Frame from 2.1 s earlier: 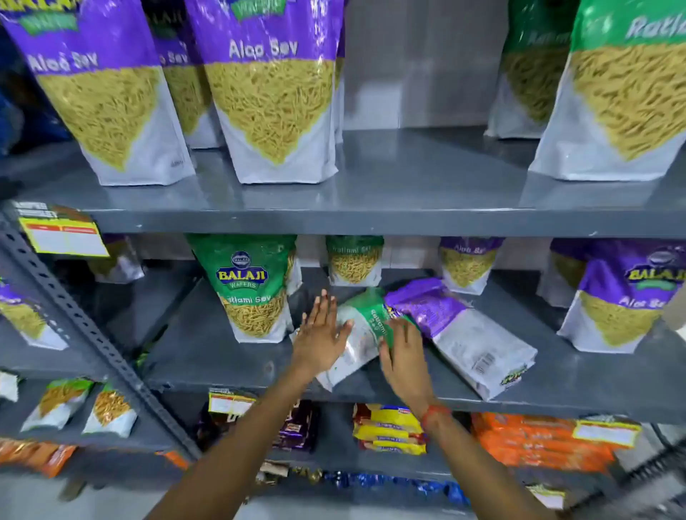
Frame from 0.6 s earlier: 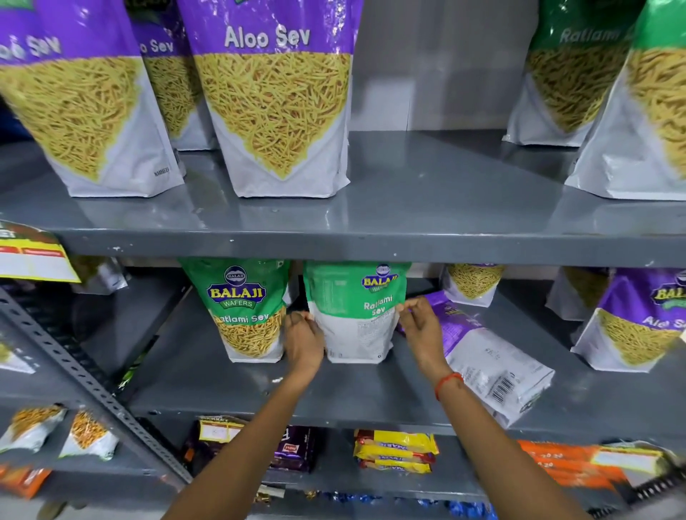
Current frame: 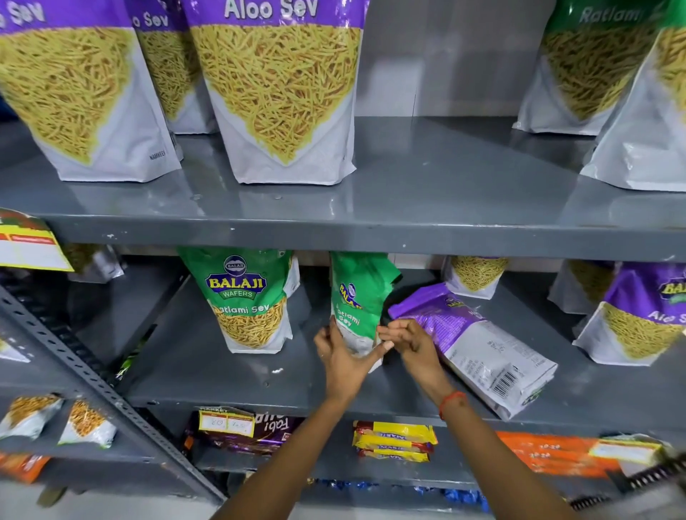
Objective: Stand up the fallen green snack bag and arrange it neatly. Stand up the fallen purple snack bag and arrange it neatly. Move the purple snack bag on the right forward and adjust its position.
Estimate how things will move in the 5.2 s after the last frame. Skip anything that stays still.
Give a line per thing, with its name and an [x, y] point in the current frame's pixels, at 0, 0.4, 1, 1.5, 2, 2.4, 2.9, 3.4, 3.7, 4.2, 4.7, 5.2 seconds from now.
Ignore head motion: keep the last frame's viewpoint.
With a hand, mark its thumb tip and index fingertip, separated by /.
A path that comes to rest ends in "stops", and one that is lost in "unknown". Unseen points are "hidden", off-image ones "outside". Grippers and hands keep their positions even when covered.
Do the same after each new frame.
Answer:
purple Balaji Aloo Sev bag: [479, 348] [479, 348] [479, 348] [473, 350] [478, 339] [499, 305] [504, 310] [495, 309] [499, 310] [522, 298] stops
purple Balaji Aloo Sev bag: [640, 314] [640, 314] [640, 314] [640, 314] [640, 314] [640, 314] [640, 314] [640, 314] [640, 314] [640, 314] [625, 304] [648, 341]
left hand: [391, 346]/[339, 317] [356, 343]/[343, 319] [338, 324]/[309, 301] [449, 350]/[439, 348] [453, 356]/[458, 361] [454, 308]/[460, 312] [548, 339]/[487, 312] [491, 340]/[471, 317] [477, 332]/[468, 317] [598, 337]/[562, 301] [631, 358]/[615, 350] [672, 413]/[646, 392]
right hand: [396, 343]/[389, 332] [384, 339]/[398, 299] [379, 333]/[396, 307] [490, 326]/[486, 326] [521, 336]/[513, 336] [541, 306]/[535, 305] [537, 348]/[531, 340] [518, 338]/[516, 296] [518, 342]/[520, 313] [614, 321]/[610, 303] [654, 355]/[653, 330] outside

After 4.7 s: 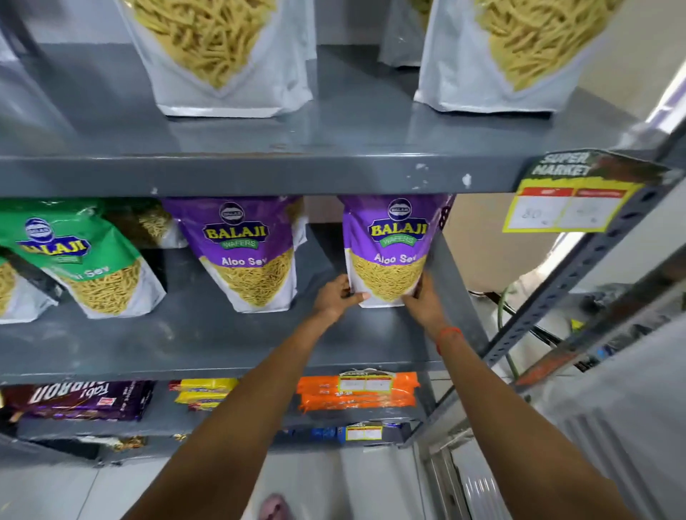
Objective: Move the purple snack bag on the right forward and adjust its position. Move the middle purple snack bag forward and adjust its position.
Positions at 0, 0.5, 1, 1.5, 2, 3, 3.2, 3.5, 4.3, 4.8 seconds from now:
green Balaji Ratlami Sev bag: [77, 258] [77, 258] [77, 258] [77, 258] [77, 258] [77, 258] [77, 258] [77, 258] [125, 296] [80, 298]
purple Balaji Aloo Sev bag: [242, 251] [242, 251] [242, 251] [242, 251] [249, 252] [249, 291] [240, 292] stops
purple Balaji Aloo Sev bag: [392, 249] [401, 282] [402, 273] [414, 277] [439, 297] stops
left hand: [370, 300]/[358, 293] [376, 348]/[369, 330] [375, 350]/[365, 328] [345, 335]/[314, 294] [244, 307]/[230, 280] [234, 364]/[215, 320] [184, 347]/[154, 302] [95, 321]/[49, 300] [70, 368]/[73, 345] outside
right hand: [394, 296]/[410, 271] [408, 344]/[418, 315] [405, 345]/[421, 314] [387, 353]/[384, 325] [284, 303]/[306, 273] [303, 352]/[300, 332] [218, 350]/[209, 347] [124, 331]/[141, 305] [105, 364]/[134, 334] outside

